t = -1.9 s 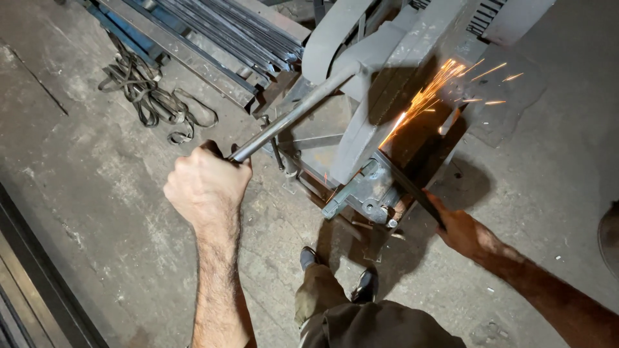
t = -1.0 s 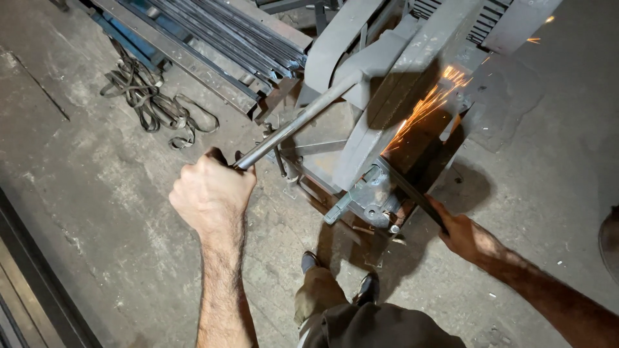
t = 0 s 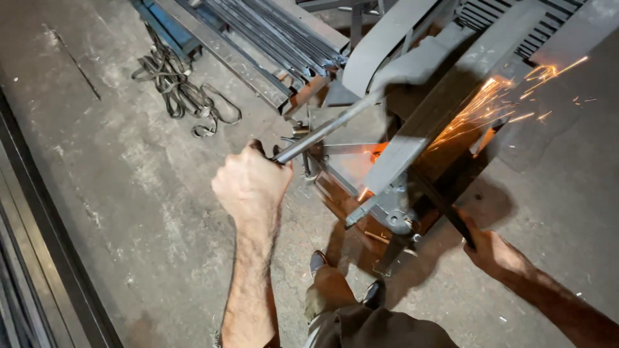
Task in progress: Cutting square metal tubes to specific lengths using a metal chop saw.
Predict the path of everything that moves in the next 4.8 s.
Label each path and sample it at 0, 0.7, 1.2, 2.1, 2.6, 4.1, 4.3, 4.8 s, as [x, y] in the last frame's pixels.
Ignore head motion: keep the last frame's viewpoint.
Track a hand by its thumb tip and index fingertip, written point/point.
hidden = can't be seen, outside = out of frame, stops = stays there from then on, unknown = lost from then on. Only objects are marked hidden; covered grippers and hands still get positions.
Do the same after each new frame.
gray chop saw head with lever: [418, 106] [422, 95] outside [497, 16] stops
short dark metal bar: [444, 208] [446, 199] [428, 185] [403, 181] [406, 172] stops
steel vise T-handle: [304, 150] [304, 150] [304, 150] [304, 150] [304, 150] [281, 146] [265, 127] [274, 107]
left hand: [280, 156]/[259, 166] [286, 164]/[265, 170] outside [244, 8]/outside [173, 256]/[173, 249] unknown
right hand: [467, 244]/[457, 208] [468, 233]/[462, 196] [422, 224]/[443, 200] [392, 209]/[406, 232] [272, 259]/[283, 256] [279, 164]/[286, 185] [263, 136]/[268, 147] [274, 192]/[276, 201]

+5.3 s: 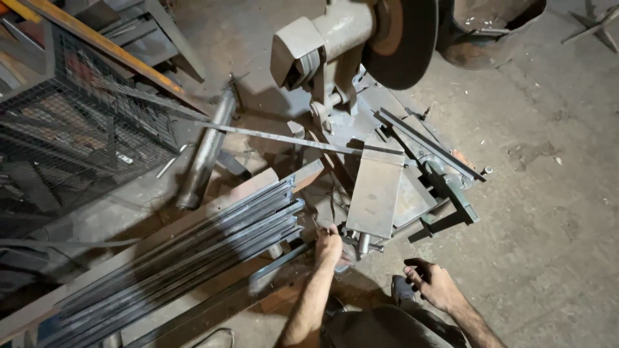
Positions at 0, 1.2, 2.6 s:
left hand: [332, 224]/[328, 230] [361, 239]/[355, 239] [340, 238]/[338, 237]
right hand: [405, 268]/[407, 264] [415, 279]/[418, 273] [365, 257]/[372, 249]

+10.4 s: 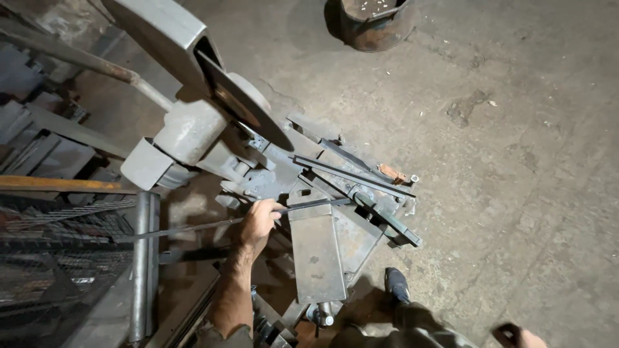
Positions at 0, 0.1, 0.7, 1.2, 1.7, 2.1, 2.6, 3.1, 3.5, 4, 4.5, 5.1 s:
steel vise T-handle: [326, 313] [326, 313] [334, 318] [328, 320] [335, 317] [325, 318] [325, 323] [330, 321] [331, 321] [327, 324] [328, 325] [321, 330]

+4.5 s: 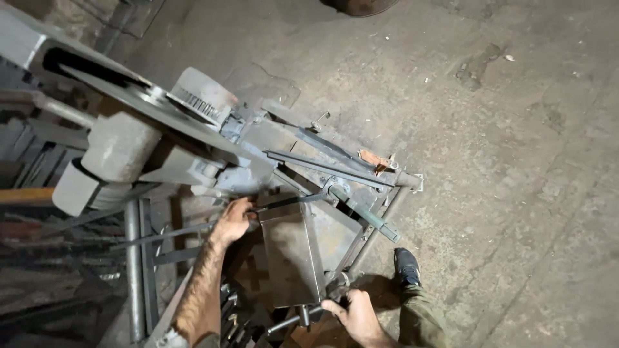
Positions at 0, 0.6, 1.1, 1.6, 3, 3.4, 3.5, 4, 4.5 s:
right hand: [324, 304]/[333, 303] [338, 317]/[336, 306] [323, 328]/[330, 326] [280, 343]/[303, 306] [329, 312]/[332, 307] [330, 314]/[329, 306] [330, 313]/[328, 303] [342, 315]/[328, 305] [340, 306]/[341, 304]

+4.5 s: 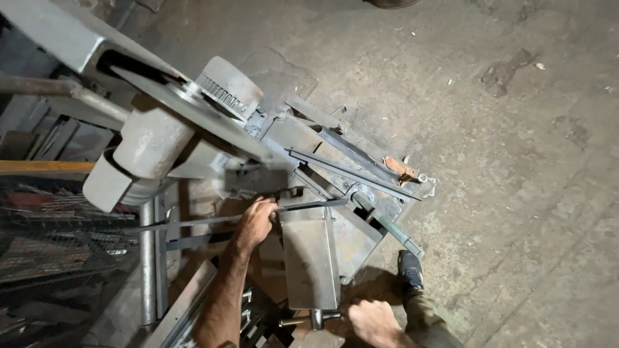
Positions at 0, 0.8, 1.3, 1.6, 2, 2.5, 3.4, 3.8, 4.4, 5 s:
gray chop saw head with lever: [169, 104] [169, 104] [169, 104] [169, 104] [169, 104] [169, 104] hidden hidden [308, 161] [290, 172]
short dark metal bar: [354, 176] [354, 176] [354, 176] [354, 176] [354, 176] [354, 176] [348, 162] [403, 161] [418, 156] [419, 171]
steel vise T-handle: [315, 318] [326, 317] [324, 305] [318, 300] [321, 288] [330, 293] [323, 297] stops
left hand: [266, 219]/[275, 209] [269, 304]/[279, 300] [249, 310]/[277, 313] [253, 300]/[276, 298] [255, 285]/[277, 279] [274, 291]/[295, 294] unknown
right hand: [354, 318]/[354, 316] [358, 316]/[370, 305] [354, 294]/[361, 285] [346, 307]/[350, 295] [346, 290]/[358, 281] [350, 292]/[353, 287] [385, 160]/[400, 162] [445, 166]/[455, 166] [453, 158]/[449, 164] [446, 165]/[439, 170]

